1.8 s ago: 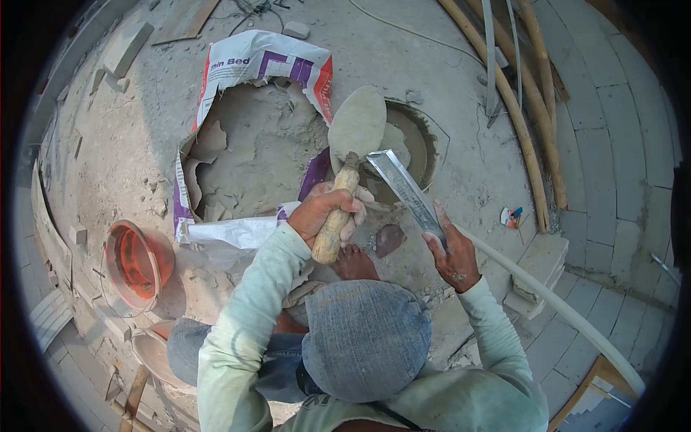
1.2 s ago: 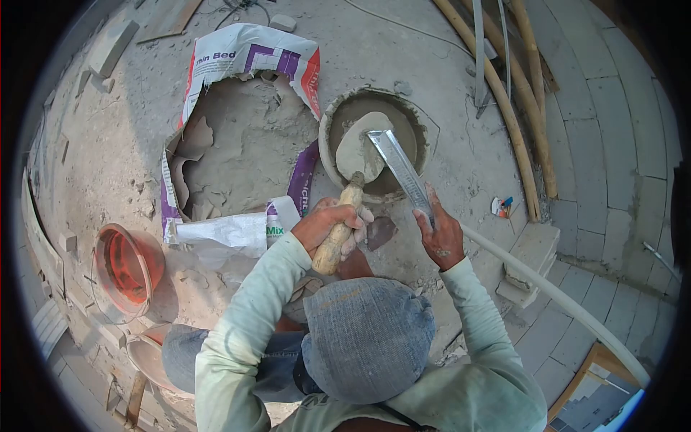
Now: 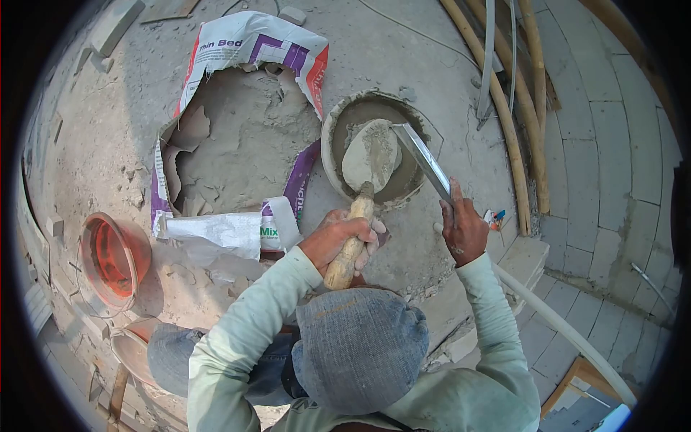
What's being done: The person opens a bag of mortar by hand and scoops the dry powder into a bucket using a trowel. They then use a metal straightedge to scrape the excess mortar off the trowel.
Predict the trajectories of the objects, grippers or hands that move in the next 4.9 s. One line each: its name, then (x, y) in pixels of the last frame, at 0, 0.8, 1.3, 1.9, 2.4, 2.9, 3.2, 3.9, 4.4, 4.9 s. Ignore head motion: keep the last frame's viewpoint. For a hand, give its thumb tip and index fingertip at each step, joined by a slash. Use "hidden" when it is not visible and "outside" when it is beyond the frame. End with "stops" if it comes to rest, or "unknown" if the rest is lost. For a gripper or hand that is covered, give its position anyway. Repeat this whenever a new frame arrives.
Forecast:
trowel with wooden handle: (365, 194) (366, 200) (367, 192) (369, 194) (369, 188) (371, 187) (364, 181) (362, 181) (365, 178) (373, 169)
metal straightedge: (425, 164) (415, 209) (420, 162) (414, 196) (426, 157) (418, 195) (436, 159) (430, 178) (417, 195) (417, 197)
left hand: (369, 230)/(382, 227) (369, 229)/(382, 228) (370, 223)/(382, 223) (370, 226)/(383, 226) (370, 220)/(382, 220) (373, 217)/(385, 218) (366, 211)/(380, 212) (356, 209)/(373, 212) (368, 201)/(382, 203) (377, 191)/(388, 193)
right hand: (447, 204)/(455, 176) (430, 245)/(441, 215) (439, 202)/(451, 171) (431, 232)/(441, 200) (451, 199)/(459, 167) (440, 232)/(449, 200) (457, 199)/(467, 168) (447, 217)/(458, 188) (434, 234)/(445, 205) (436, 236)/(445, 206)

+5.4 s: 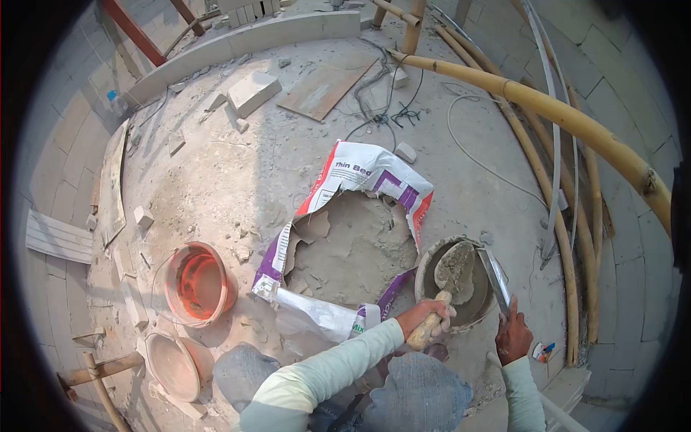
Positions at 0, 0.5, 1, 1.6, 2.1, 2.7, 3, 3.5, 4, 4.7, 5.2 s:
metal straightedge: (496, 281) (478, 311) (496, 313) (505, 281) (492, 266) (479, 303) (485, 310) (499, 290) (481, 315) (477, 316) (483, 302)
left hand: (446, 309)/(453, 311) (443, 311)/(452, 311) (438, 297)/(445, 298) (434, 302)/(442, 304) (436, 310)/(445, 310) (440, 323)/(448, 325) (442, 320)/(450, 321) (441, 320)/(450, 321) (439, 317)/(448, 317) (444, 323)/(448, 320) (441, 318)/(444, 315)
right hand: (502, 317)/(515, 294) (489, 344)/(501, 321) (503, 349)/(514, 328) (507, 320)/(525, 298) (501, 303)/(513, 279) (492, 336)/(503, 314) (494, 345)/(507, 322) (501, 325)/(515, 304) (486, 348)/(499, 327) (489, 348)/(499, 327) (492, 338)/(505, 318)

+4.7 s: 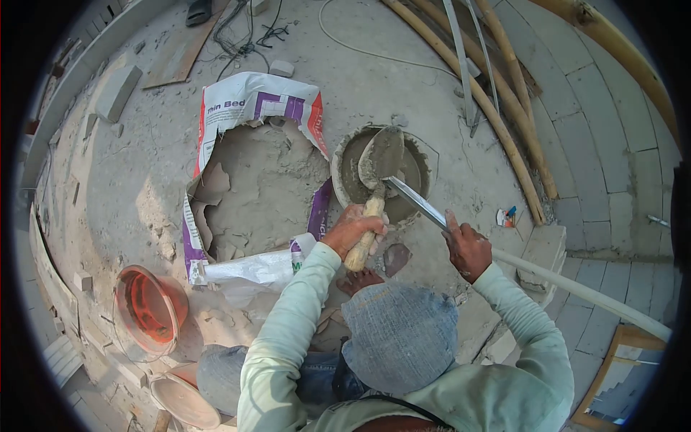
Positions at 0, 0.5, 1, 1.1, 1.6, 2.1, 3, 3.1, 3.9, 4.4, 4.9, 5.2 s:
trowel with wooden handle: (377, 194) (370, 188) (364, 185) (365, 186) (360, 183) (371, 194) (379, 200) (382, 202) (376, 200) (376, 192) (371, 189) (366, 184)
metal straightedge: (419, 203) (418, 185) (433, 188) (423, 187) (432, 189) (420, 156) (430, 183) (423, 179) (420, 180) (419, 199) (412, 192) (428, 182)
left hand: (383, 224)/(386, 219) (377, 220)/(380, 215) (372, 215)/(377, 209) (373, 216)/(377, 210) (370, 214)/(376, 207) (375, 226)/(382, 217) (381, 232)/(390, 226) (383, 233)/(391, 228) (381, 229)/(387, 224) (382, 225)/(383, 218) (379, 222)/(378, 215) (376, 219)/(376, 210)
right hand: (448, 233)/(449, 207) (446, 222)/(451, 195) (452, 228)/(459, 202) (448, 223)/(456, 196) (454, 229)/(460, 200) (442, 197)/(450, 166) (452, 224)/(455, 194) (450, 218)/(455, 188) (448, 217)/(451, 186) (448, 234)/(448, 206) (441, 230)/(443, 200) (449, 226)/(457, 195)

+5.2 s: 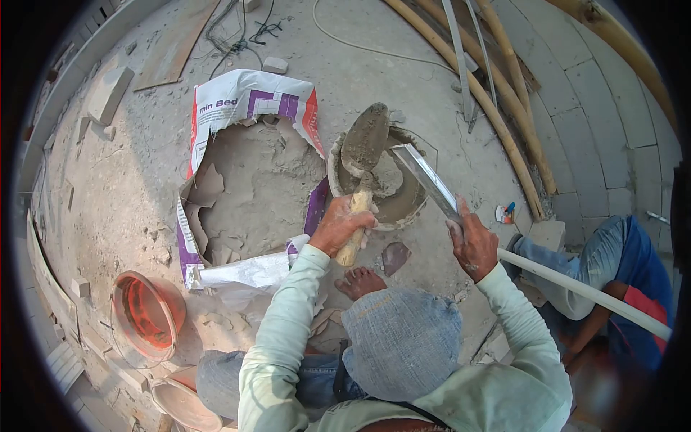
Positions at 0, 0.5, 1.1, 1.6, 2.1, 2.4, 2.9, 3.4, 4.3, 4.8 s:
metal straightedge: (428, 180) (435, 175) (438, 146) (426, 190) (408, 180) (420, 194) (416, 197) (409, 185) (434, 152) (422, 195)
right hand: (450, 225)/(458, 194) (456, 217)/(465, 185) (458, 188)/(467, 155) (452, 221)/(457, 189) (443, 218)/(443, 183) (454, 228)/(454, 195) (447, 231)/(448, 198) (443, 221)/(446, 187) (457, 196)/(465, 162) (449, 231)/(452, 198)

